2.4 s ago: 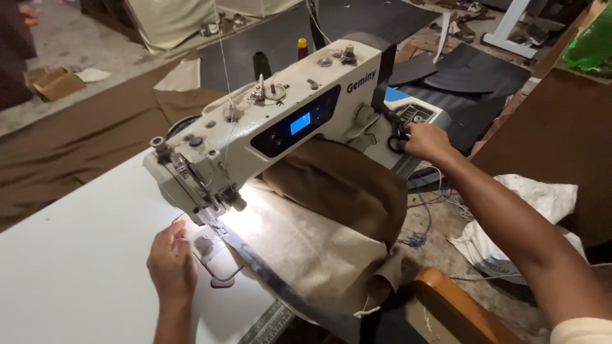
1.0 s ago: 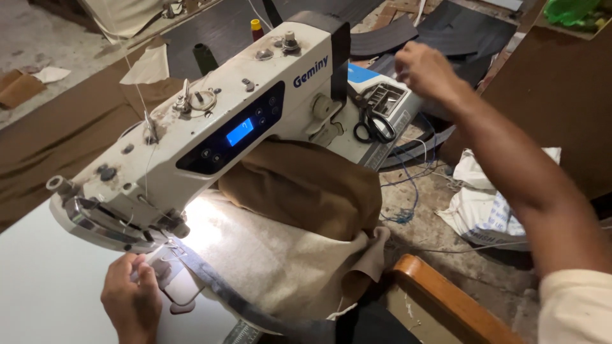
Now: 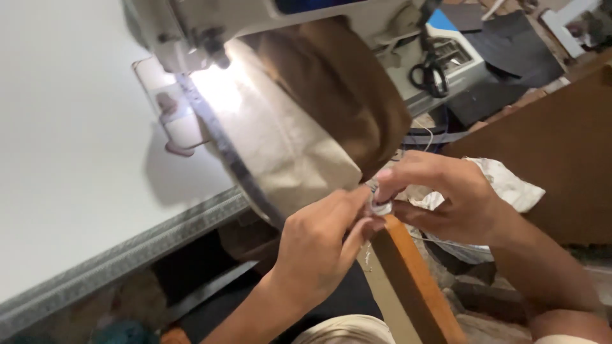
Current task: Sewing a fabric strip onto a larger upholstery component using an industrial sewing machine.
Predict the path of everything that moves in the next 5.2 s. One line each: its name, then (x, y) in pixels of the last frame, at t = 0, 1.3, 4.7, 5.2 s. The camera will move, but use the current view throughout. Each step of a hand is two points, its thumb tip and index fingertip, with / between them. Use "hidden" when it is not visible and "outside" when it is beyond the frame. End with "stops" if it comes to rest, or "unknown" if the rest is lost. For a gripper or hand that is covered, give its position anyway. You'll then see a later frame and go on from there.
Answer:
bobbin with white thread: (381, 203) (219, 301) (312, 146) (312, 146)
left hand: (382, 227)/(370, 192) outside unknown
right hand: (392, 211)/(382, 178) outside unknown

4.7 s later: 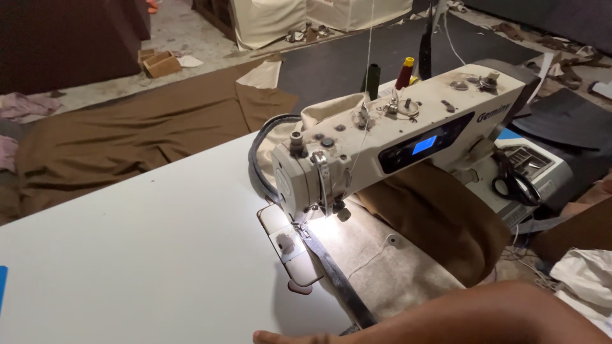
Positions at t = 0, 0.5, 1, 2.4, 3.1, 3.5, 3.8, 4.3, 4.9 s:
bobbin with white thread: (393, 239) (393, 239) (393, 239) (393, 239) (373, 241) (369, 330) outside outside hidden

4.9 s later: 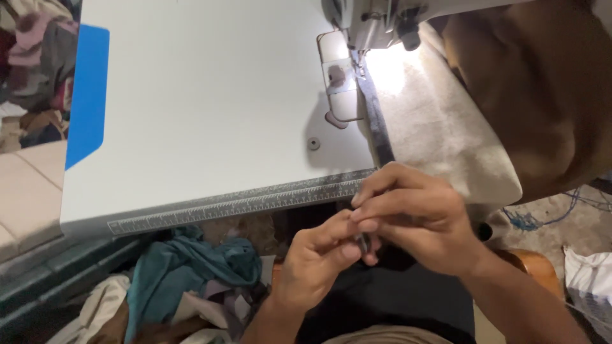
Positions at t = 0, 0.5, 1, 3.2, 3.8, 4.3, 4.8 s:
empty metal bobbin: (314, 143) (314, 143) (314, 143) hidden hidden outside hidden
metal bobbin case: (363, 241) (188, 315) (226, 327) hidden hidden hidden hidden
left hand: (351, 245)/(367, 230) (200, 328)/(175, 315) (241, 339)/(230, 325) unknown
right hand: (368, 225)/(363, 221) (262, 282)/(244, 256) (221, 343)/(216, 326) unknown

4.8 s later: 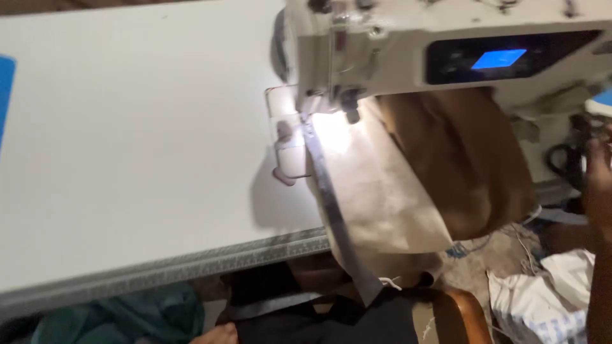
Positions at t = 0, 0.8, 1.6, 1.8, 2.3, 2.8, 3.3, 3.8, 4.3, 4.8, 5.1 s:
grey fabric strip: (329, 201) (304, 186) (296, 178) (295, 178) (299, 180) (284, 208) (312, 262) (302, 268) (269, 246) (283, 211) (266, 200)
beige and brown upholstery cover: (421, 177) (370, 151) (363, 154) (363, 154) (375, 155) (360, 182) stops
left hand: (236, 343)/(235, 334) (288, 151)/(272, 126) (288, 150)/(272, 127) (289, 150)/(273, 127) (286, 148)/(270, 125) (242, 269)/(235, 253) outside outside/(318, 325) (324, 337)/outside (282, 276)/(272, 258) (281, 239)/(281, 219)
right hand: (588, 160)/(591, 150) (295, 155)/(281, 131) (296, 152)/(284, 128) (296, 151)/(284, 127) (301, 155)/(286, 131) (341, 267)/(342, 250) (356, 295)/(337, 290) (348, 335)/(344, 314) (336, 266)/(333, 256) (313, 253)/(324, 244) (302, 261)/(315, 252)

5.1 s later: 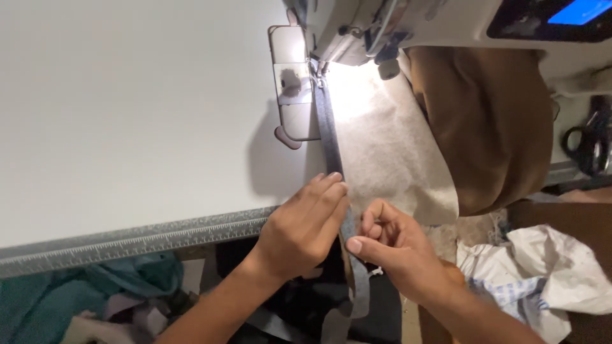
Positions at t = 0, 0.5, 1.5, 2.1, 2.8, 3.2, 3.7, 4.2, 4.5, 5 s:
grey fabric strip: (335, 167) (334, 155) (333, 145) (341, 158) (339, 150) (341, 155) (344, 171) (350, 189) (354, 192) (361, 188)
beige and brown upholstery cover: (430, 134) (434, 130) (424, 122) (435, 127) (434, 123) (435, 132) (440, 149) (447, 159) (439, 152) (433, 154)
left hand: (338, 215)/(341, 192) (329, 199)/(332, 185) (347, 216)/(340, 192) (320, 22)/(308, 2) (316, 21)/(316, 1) (317, 15)/outside (317, 6)/(315, 21) (322, 4)/(320, 13) outside (303, 21)/outside
right hand: (353, 240)/(367, 231) (351, 191)/(346, 154) (358, 178)/(339, 152) (359, 184)/(337, 164) (353, 178)/(334, 155) (356, 164)/(331, 147) (352, 150)/(324, 129) (354, 138)/(318, 116) (348, 145)/(311, 121) outside

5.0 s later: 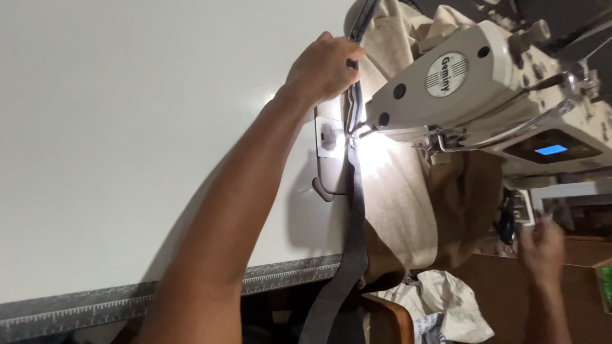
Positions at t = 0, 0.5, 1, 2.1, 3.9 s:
black-handled scissors: (508, 220) (520, 220) (464, 290) (389, 153) (577, 252)
grey fabric strip: (356, 220) (365, 220) (363, 231) (371, 234) (336, 250)
beige and brown upholstery cover: (426, 201) (432, 207) (433, 218) (421, 215) (397, 204)
left hand: (354, 77)/(361, 58) (356, 79)/(364, 57) (358, 63)/(358, 52) (371, 74)/(372, 53) outside
right hand: (522, 231)/(528, 225) (530, 225)/(522, 232) (476, 330)/(471, 323) (459, 199)/(420, 221) (505, 231)/(518, 224)

